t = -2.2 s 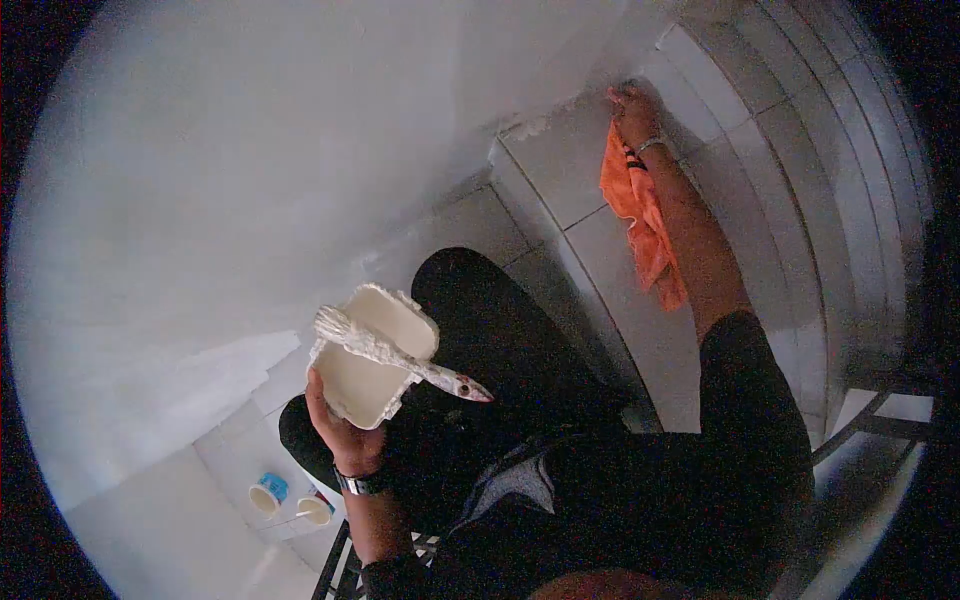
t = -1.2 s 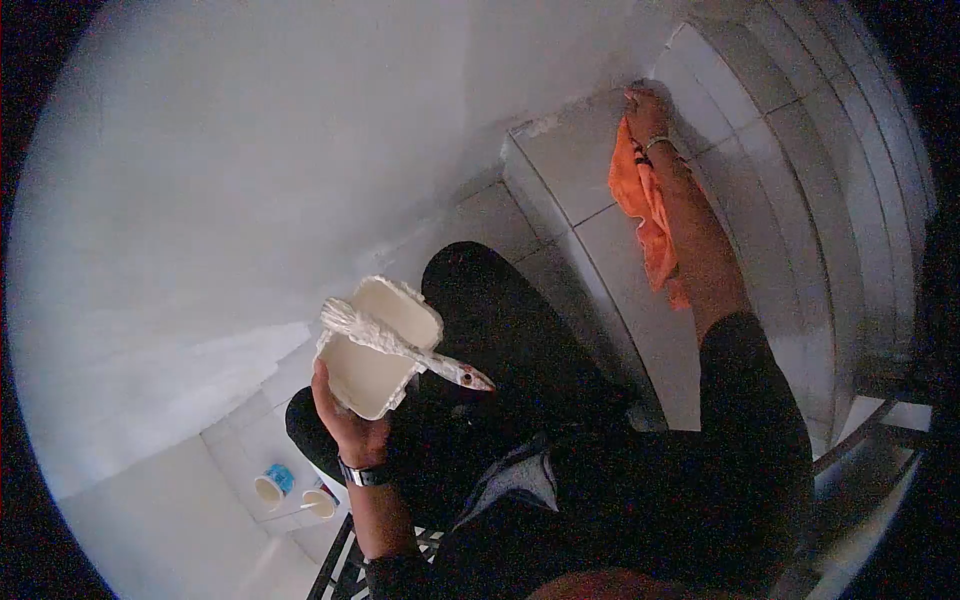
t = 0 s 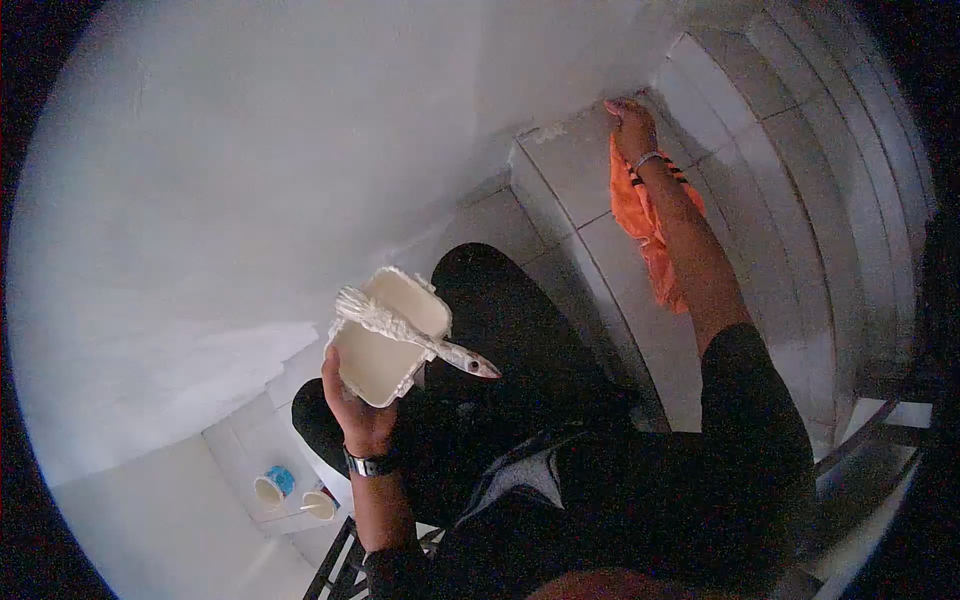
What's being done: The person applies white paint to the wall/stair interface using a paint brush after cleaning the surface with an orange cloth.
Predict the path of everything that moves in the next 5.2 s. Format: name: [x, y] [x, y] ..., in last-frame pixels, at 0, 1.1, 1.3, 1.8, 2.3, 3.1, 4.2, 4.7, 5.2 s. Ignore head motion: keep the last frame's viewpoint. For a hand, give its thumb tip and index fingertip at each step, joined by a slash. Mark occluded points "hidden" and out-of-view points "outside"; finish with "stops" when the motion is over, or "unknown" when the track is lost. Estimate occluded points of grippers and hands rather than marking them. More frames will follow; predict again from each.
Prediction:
orange cloth with black stripes: [638, 210] [637, 219] [636, 219] [626, 211] [629, 209] [653, 208] [619, 221] [593, 212] [634, 194]
right hand: [622, 116]/[610, 106] [601, 122]/[592, 111] [600, 122]/[590, 113] [633, 116]/[623, 105] [602, 115]/[599, 109] [584, 136]/[578, 127] [513, 172]/[503, 162] [605, 138]/[611, 127] [578, 136]/[586, 117]

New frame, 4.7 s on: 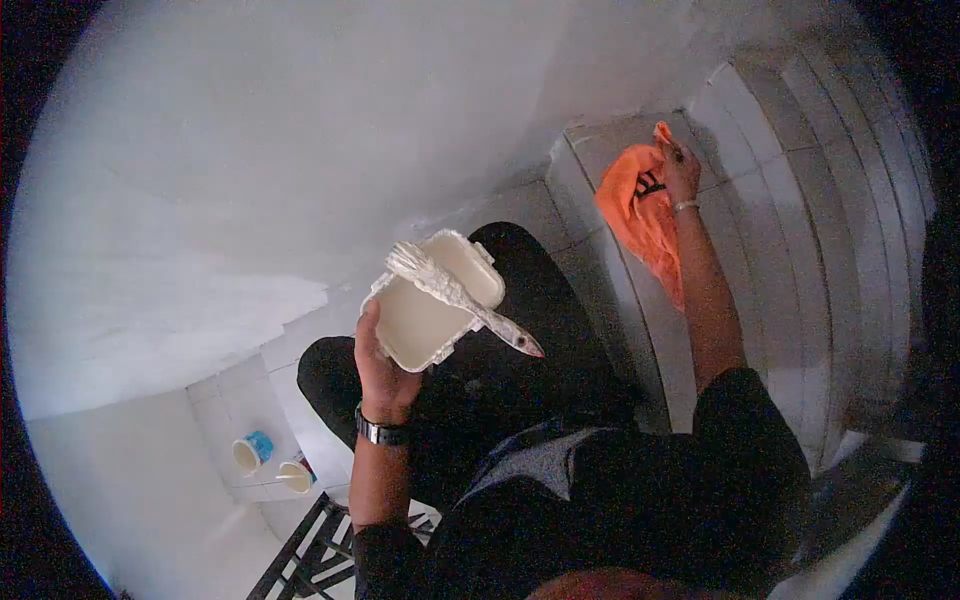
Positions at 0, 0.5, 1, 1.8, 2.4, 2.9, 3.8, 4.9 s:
orange cloth with black stripes: [639, 207] [678, 197] [671, 193] [644, 205] [666, 190] [626, 219] [674, 240] [710, 280]
right hand: [662, 141]/[667, 132] [636, 135]/[645, 119] [613, 139]/[614, 123] [580, 174]/[573, 155] [608, 133]/[613, 123] [609, 178]/[605, 162] [701, 197]/[693, 191] [733, 284]/[736, 269]

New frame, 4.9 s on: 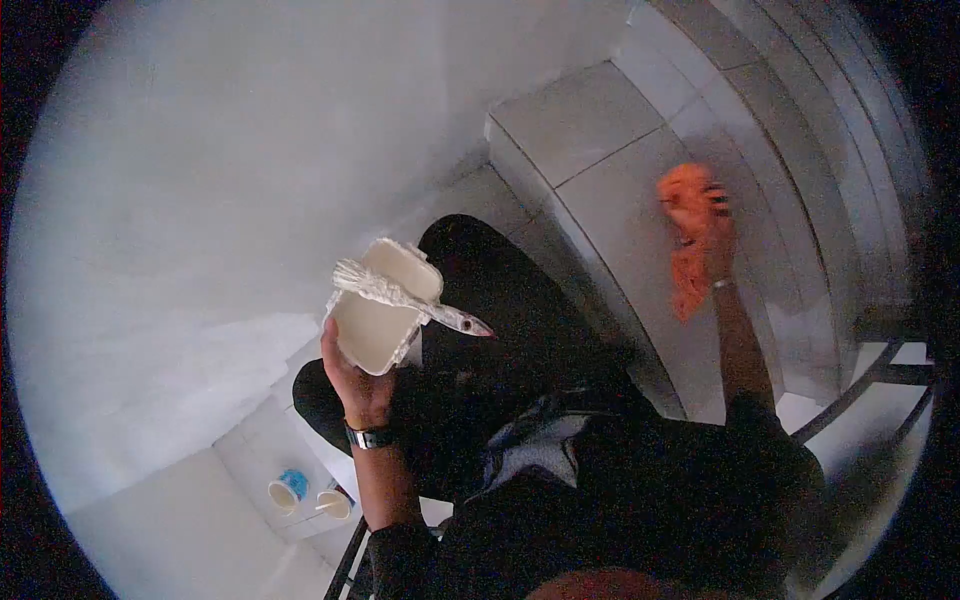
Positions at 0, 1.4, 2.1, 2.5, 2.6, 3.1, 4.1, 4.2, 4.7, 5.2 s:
orange cloth with black stripes: [687, 225] [629, 131] [704, 188] [661, 155] [487, 255] stops
rectangular plastic paint container: [384, 306] [387, 306] [380, 302] [380, 305] [381, 305] [386, 299] [458, 442] [461, 482] [535, 502] [430, 360]
paint-covered brush: [413, 301] [413, 304] [408, 297] [409, 298] [411, 296] [415, 299] [495, 454] [500, 494] [578, 513] [479, 362]
left hand: [329, 323]/[355, 293] [333, 323]/[354, 296] [327, 322]/[355, 289] [329, 328]/[359, 289] [329, 326]/[360, 289] [323, 316]/[356, 281] [387, 433]/[419, 398] [396, 476]/[428, 443] [477, 529]/[485, 451] [340, 376]/[383, 333]
right hand: [707, 223]/[707, 207] [651, 117]/[635, 98] [717, 156]/[719, 141] [676, 186]/[683, 163] [674, 199]/[677, 176] [671, 204]/[667, 172] [582, 255]/[577, 197] [550, 297]/[544, 235] [431, 267]/[417, 133] [537, 122]/[534, 21]

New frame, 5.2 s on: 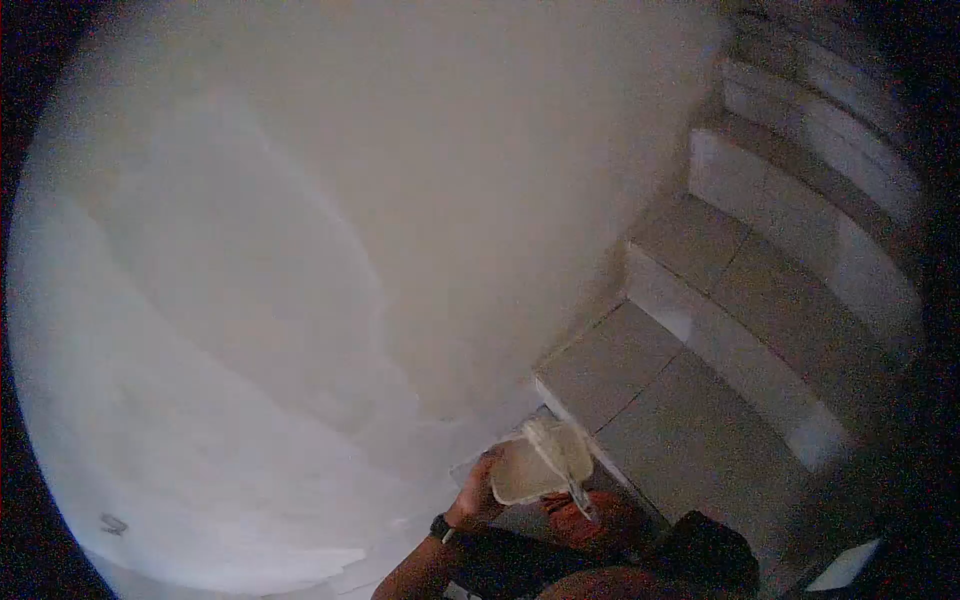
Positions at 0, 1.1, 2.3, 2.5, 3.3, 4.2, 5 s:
rectangular plastic paint container: [540, 462] [513, 471] [487, 439] [486, 432] [484, 411] [477, 444] [483, 435]
paint-covered brush: [562, 469] [533, 459] [503, 411] [510, 396] [511, 376] [507, 403] [496, 428]
left hand: [498, 453]/[521, 446] [477, 480]/[491, 462] [448, 443]/[476, 425] [449, 437]/[477, 422] [447, 426]/[471, 411] [441, 452]/[460, 434] [441, 439]/[469, 424]
right hand: [612, 370]/[622, 322] [572, 490]/[571, 438] [536, 422]/[513, 411] [546, 410]/[520, 397] [549, 408]/[530, 388] [553, 426]/[532, 409] [534, 427]/[515, 426]

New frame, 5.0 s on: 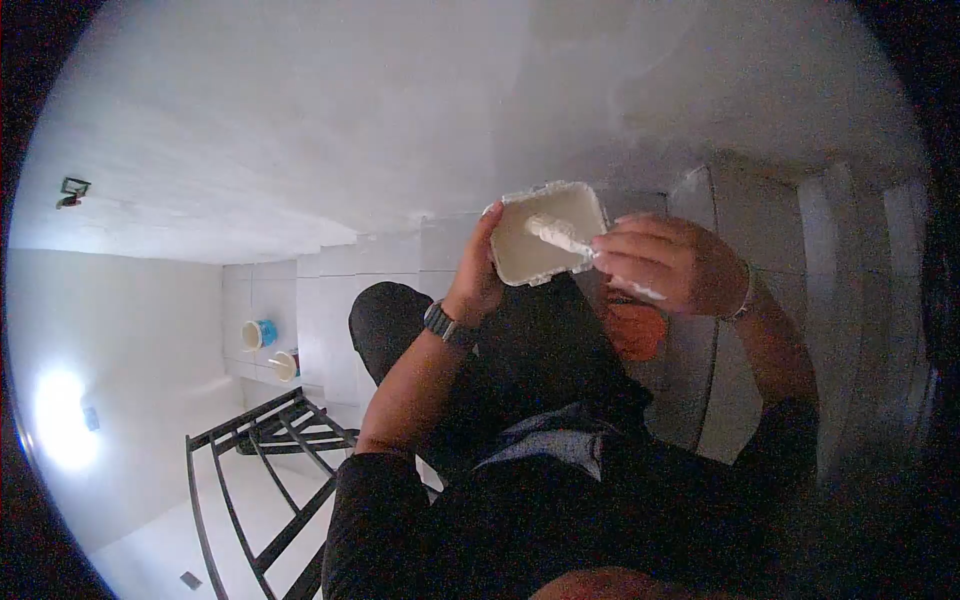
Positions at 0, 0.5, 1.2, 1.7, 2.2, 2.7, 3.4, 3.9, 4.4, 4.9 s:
paint-covered brush: [585, 249] [613, 234] [661, 201] [691, 189] [746, 153] [668, 196] [661, 199] [714, 157] [747, 151] [660, 204]
left hand: [497, 204]/[538, 205] [498, 213]/[538, 211] [503, 221]/[536, 213] [555, 251]/[552, 225] [513, 234]/[528, 212] [511, 232]/[540, 214] [527, 235]/[541, 215] [527, 234]/[542, 215] [567, 259]/[546, 221] [539, 245]/[541, 219]
right hand: [626, 284]/[612, 267] [675, 249]/[650, 244] [689, 229]/[679, 217] [704, 215]/[700, 208] [753, 186]/[745, 173] [677, 201]/[676, 200] [667, 200]/[667, 199] [725, 187]/[718, 178] [759, 182]/[749, 170] [667, 211]/[670, 209]

